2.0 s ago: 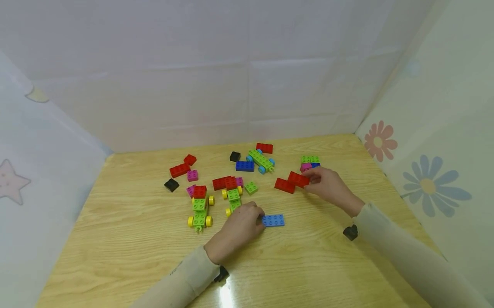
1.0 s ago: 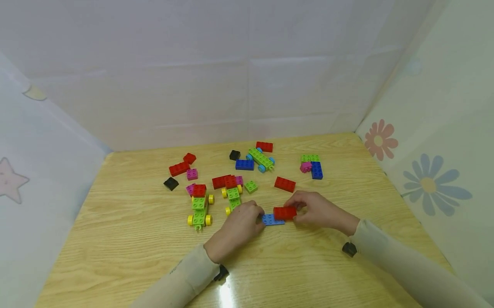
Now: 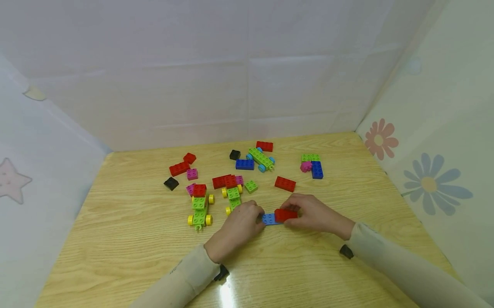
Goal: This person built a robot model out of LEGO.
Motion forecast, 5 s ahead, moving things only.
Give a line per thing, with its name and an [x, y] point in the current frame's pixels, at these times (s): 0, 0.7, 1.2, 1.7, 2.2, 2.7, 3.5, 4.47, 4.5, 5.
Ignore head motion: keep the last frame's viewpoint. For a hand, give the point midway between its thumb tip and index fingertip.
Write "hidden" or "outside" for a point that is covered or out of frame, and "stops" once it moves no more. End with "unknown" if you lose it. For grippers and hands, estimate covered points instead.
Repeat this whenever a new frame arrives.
light blue LEGO brick: [271, 220] [270, 220] [270, 219] [271, 220] [295, 214] [302, 215] [302, 215] [292, 215] [291, 215] [281, 220]
red 2x4 LEGO brick: [286, 215] [284, 215] [284, 215] [286, 216] [309, 210] [317, 212] [317, 212] [306, 211] [305, 211] [295, 215]
red 2x4 LEGO brick: [286, 184] [286, 184] [286, 184] [286, 184] [286, 184] [287, 184] [286, 185] [281, 198] [280, 199] [268, 214]
left hand: [256, 221] [256, 220] [256, 220] [256, 221] [274, 194] [281, 181] [280, 184] [276, 200] [276, 201] [264, 216]
right hand: [277, 218] [273, 218] [272, 218] [275, 219] [296, 214] [303, 214] [304, 215] [294, 214] [293, 215] [283, 219]

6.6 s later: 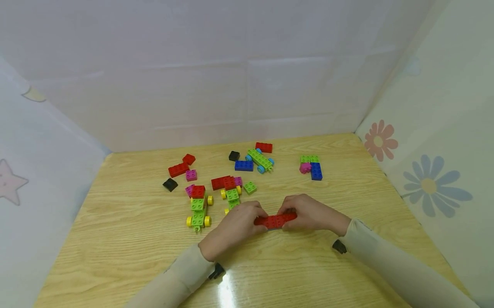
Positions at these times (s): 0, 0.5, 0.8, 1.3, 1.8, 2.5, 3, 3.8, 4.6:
light blue LEGO brick: [276, 228] hidden hidden hidden hidden hidden hidden [226, 199] hidden
red 2x4 LEGO brick: [286, 220] [287, 220] [286, 220] [287, 220] [287, 220] [287, 220] [279, 214] [239, 190] [226, 185]
red 2x4 LEGO brick: [266, 222] [265, 223] [264, 223] [264, 225] [265, 225] [265, 225] [256, 219] [213, 191] [201, 187]
left hand: [262, 223] [261, 223] [256, 224] [251, 228] [252, 228] [252, 228] [243, 221] [199, 193] [186, 189]
right hand: [274, 224] [274, 223] [280, 222] [285, 221] [286, 221] [286, 220] [280, 215] [240, 192] [224, 187]

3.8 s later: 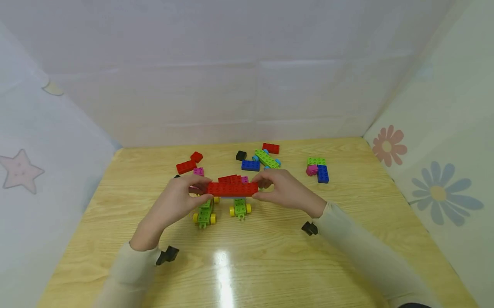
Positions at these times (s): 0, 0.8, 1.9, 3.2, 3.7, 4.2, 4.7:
light blue LEGO brick: [232, 197] hidden [218, 201] [218, 201] [215, 199] [216, 192] [219, 189]
red 2x4 LEGO brick: [245, 189] [233, 183] [230, 192] [230, 193] [225, 189] [225, 181] [229, 179]
red 2x4 LEGO brick: [220, 189] [208, 184] [205, 193] [205, 194] [201, 193] [201, 188] [205, 185]
left hand: [206, 190] [194, 186] [191, 196] [192, 196] [188, 197] [188, 192] [193, 189]
right hand: [246, 191] [231, 185] [230, 195] [229, 194] [225, 190] [224, 181] [228, 177]

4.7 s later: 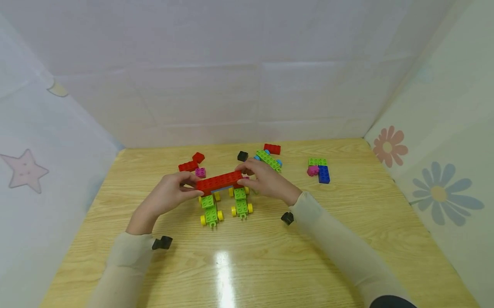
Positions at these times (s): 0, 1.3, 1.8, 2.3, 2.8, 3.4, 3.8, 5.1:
light blue LEGO brick: [221, 189] [221, 190] [221, 191] [221, 192] [221, 193] [222, 193] [223, 193] [248, 198]
red 2x4 LEGO brick: [231, 179] [232, 182] [232, 182] [232, 182] [231, 183] [232, 184] [232, 184] [259, 189]
red 2x4 LEGO brick: [208, 185] [208, 185] [208, 186] [208, 186] [208, 187] [209, 187] [209, 187] [236, 192]
green LEGO car base with yellow wheels: [209, 208] [206, 208] [206, 209] [207, 210] [206, 210] [206, 211] [207, 210] [232, 214]
green LEGO car base with yellow wheels: [241, 199] [240, 203] [240, 203] [240, 202] [239, 203] [240, 204] [240, 204] [267, 210]
left hand: [196, 189] [196, 187] [197, 188] [197, 188] [200, 187] [200, 189] [201, 189] [223, 194]
right hand: [230, 177] [233, 182] [233, 182] [227, 182] [222, 182] [224, 183] [228, 184] [257, 188]

